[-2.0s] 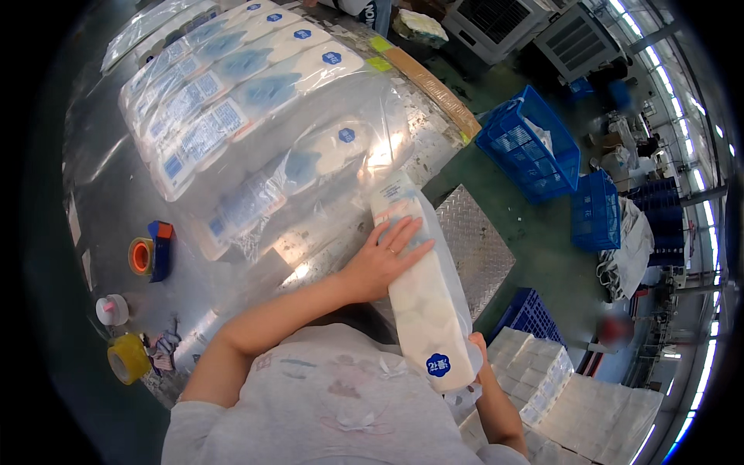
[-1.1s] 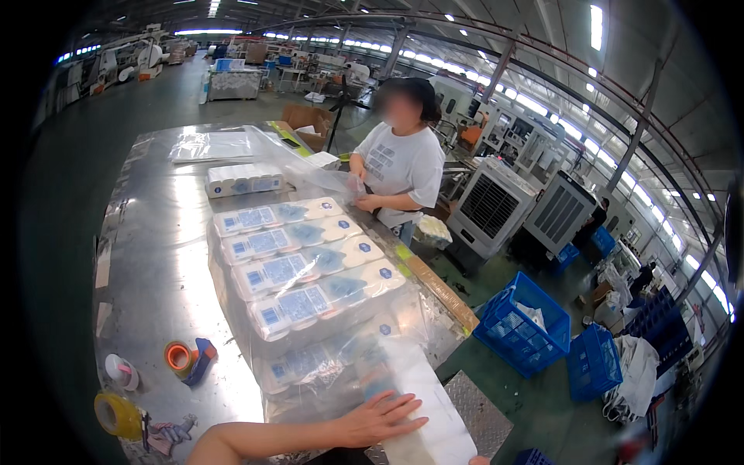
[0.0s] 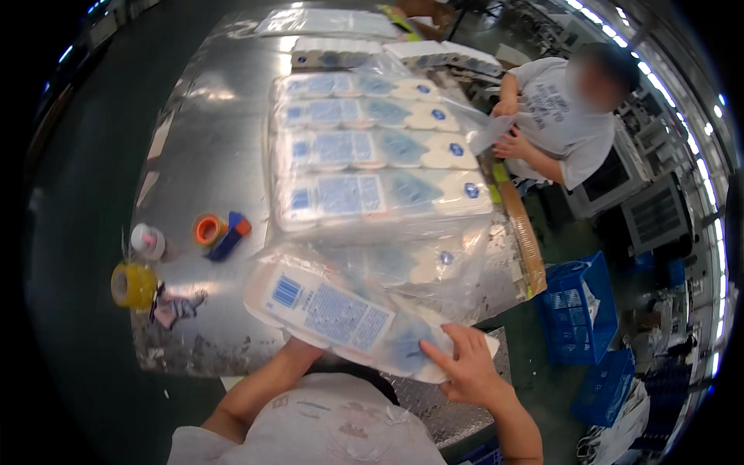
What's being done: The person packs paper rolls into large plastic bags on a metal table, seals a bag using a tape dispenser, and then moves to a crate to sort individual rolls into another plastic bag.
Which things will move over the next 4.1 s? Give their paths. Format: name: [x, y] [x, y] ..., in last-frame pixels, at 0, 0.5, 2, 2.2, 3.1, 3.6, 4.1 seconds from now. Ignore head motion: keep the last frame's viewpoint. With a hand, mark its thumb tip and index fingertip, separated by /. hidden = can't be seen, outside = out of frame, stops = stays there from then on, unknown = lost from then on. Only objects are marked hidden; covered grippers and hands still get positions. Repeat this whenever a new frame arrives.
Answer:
long pack of paper rolls: [355, 325] [349, 286] [353, 285] [356, 284] [394, 263] [388, 273] [389, 267]
large clear plastic bag of roll packs: [378, 186] [378, 186] [399, 174] [408, 175] [380, 177] [381, 187] [377, 185]
left hand: [324, 282]/[344, 266] [300, 305]/[314, 289] [316, 294]/[333, 290] [325, 297]/[342, 295] [308, 269]/[300, 240] [273, 306]/[270, 308] [279, 336]/[250, 302]
right hand: [447, 377]/[422, 342] [461, 306]/[466, 269] [491, 254]/[495, 253] [493, 283]/[498, 284] [338, 313]/[338, 322] [341, 315]/[338, 307] [417, 314]/[418, 310]

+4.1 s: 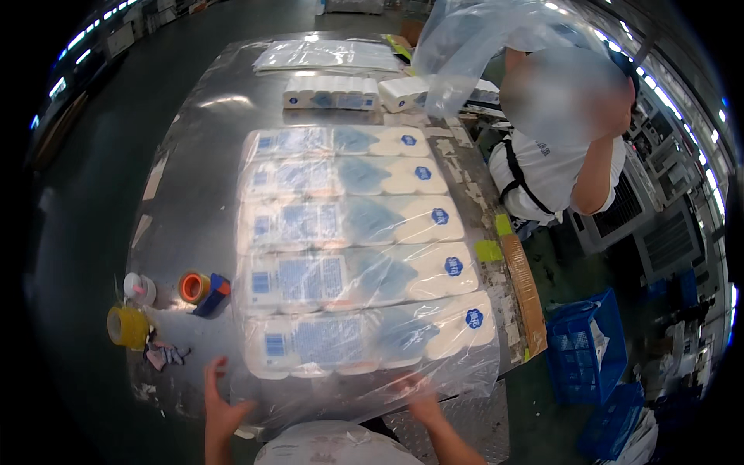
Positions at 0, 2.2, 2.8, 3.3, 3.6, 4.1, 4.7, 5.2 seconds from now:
large clear plastic bag of roll packs: [358, 258] outside outside outside [426, 462] outside outside outside
left hand: [255, 402]/[229, 369] outside [404, 443]/[405, 448] [410, 397]/[418, 398] outside [441, 422]/[436, 415] outside/[442, 459] outside/[442, 461]
right hand: [397, 386]/[399, 381] outside outside outside outside outside outside outside

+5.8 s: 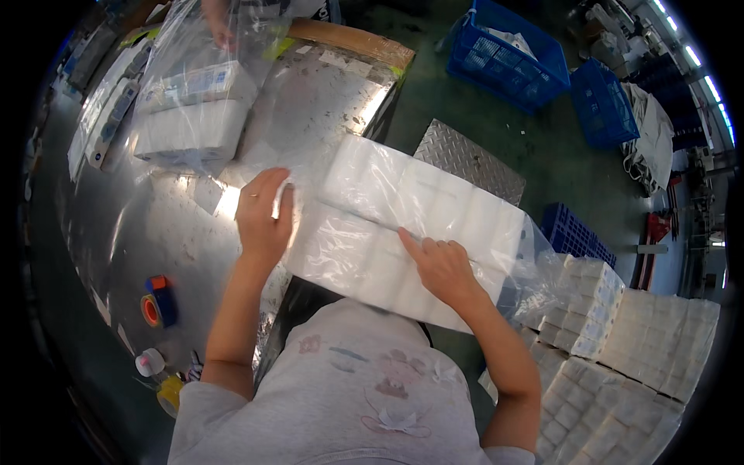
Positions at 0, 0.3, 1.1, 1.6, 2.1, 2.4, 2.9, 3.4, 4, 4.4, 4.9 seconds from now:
large clear plastic bag of roll packs: [405, 235] [423, 238] [415, 246] [419, 234] [429, 233] [429, 233] [429, 233] [429, 233] [429, 233] [429, 233] [427, 245]
blue and orange tape dispenser: [158, 302] [158, 302] [158, 302] [158, 302] [150, 308] [165, 304] [289, 360] [405, 414] [475, 395] [455, 358] [454, 353]
left hand: [299, 194]/[296, 178] [347, 200]/[334, 167] [341, 191]/[354, 201] [330, 234]/[332, 229] [174, 308]/[160, 307] [192, 299]/[196, 295] [270, 372]/[271, 348] [404, 355]/[400, 363] [512, 201]/[490, 217] [488, 174]/[476, 165] [498, 196]/[476, 186]
right hand: [426, 258]/[406, 232] [434, 249]/[439, 237] [514, 266]/[497, 262] [481, 265]/[497, 236] [386, 282]/[389, 258] [284, 337]/[277, 325] [311, 357]/[342, 303] [397, 390]/[434, 368] [439, 395]/[486, 384] [423, 363]/[462, 352] [425, 360]/[466, 350]

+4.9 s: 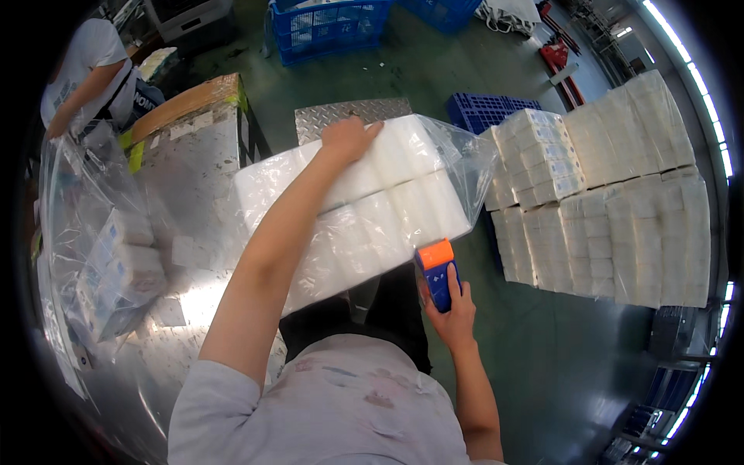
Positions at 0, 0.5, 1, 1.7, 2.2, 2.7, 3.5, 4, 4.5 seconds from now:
blue and orange tape dispenser: [439, 274] [442, 288] [431, 296] [449, 321] [398, 311] [398, 312] [435, 347] [528, 243] [474, 162]
left hand: [378, 126]/[357, 133] [420, 183]/[403, 148] [408, 289]/[430, 267] [453, 253]/[433, 282] [379, 205]/[359, 215] [313, 145]/[301, 145] [384, 280]/[410, 248] [378, 281]/[389, 240] [232, 278]/[242, 272]
right hand: [429, 299]/[452, 264] [433, 319]/[451, 288] [426, 296]/[435, 273] [431, 343]/[470, 316] [393, 337]/[422, 297] [400, 336]/[419, 300] [426, 342]/[435, 326] [531, 257]/[527, 235] [474, 172]/[467, 163]

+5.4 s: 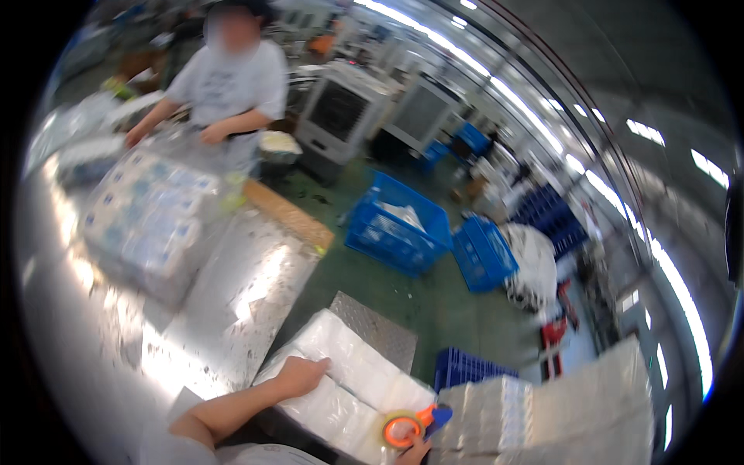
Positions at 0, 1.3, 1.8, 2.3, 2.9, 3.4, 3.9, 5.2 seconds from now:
large clear plastic bag of roll packs: [346, 389] [327, 369] [330, 377] [341, 393] [347, 392] [343, 392] [354, 397] [322, 373]
blue and orange tape dispenser: [415, 425] hidden hidden [381, 421] [321, 348] [303, 353] [300, 354] [359, 385]
left hand: [320, 372]/[327, 364] [336, 386]/[340, 373] [333, 402]/[335, 386] [327, 416]/[326, 388] [320, 414]/[314, 406] [295, 311]/[293, 337] [292, 309]/[276, 326] [290, 345]/[287, 344]
right hand: [407, 440]/[412, 432] [382, 390]/[382, 383] [394, 395]/[391, 386] [379, 434]/[375, 411] [313, 367]/[339, 350] [315, 380]/[327, 352] [301, 383]/[305, 343] [372, 412]/[378, 384]

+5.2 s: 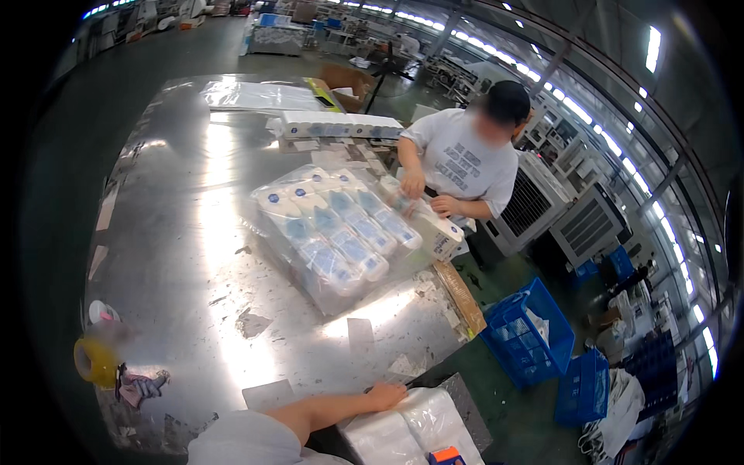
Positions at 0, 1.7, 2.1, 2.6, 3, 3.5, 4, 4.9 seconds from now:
large clear plastic bag of roll packs: [413, 432] [430, 439] [430, 439] [427, 461] [394, 458] [417, 459] [420, 454] [432, 462]
blue and orange tape dispenser: [445, 458] outside outside outside outside [468, 446] [461, 464] [452, 457]
left hand: [402, 397]/[398, 395] [353, 333]/[399, 281] [466, 398]/[483, 380] [407, 444]/[431, 424] [422, 455]/[459, 430] [451, 448]/[462, 430] outside/[458, 446] outside
right hand: outside/[459, 464] outside/[467, 459] outside outside outside outside outside outside/[463, 448]

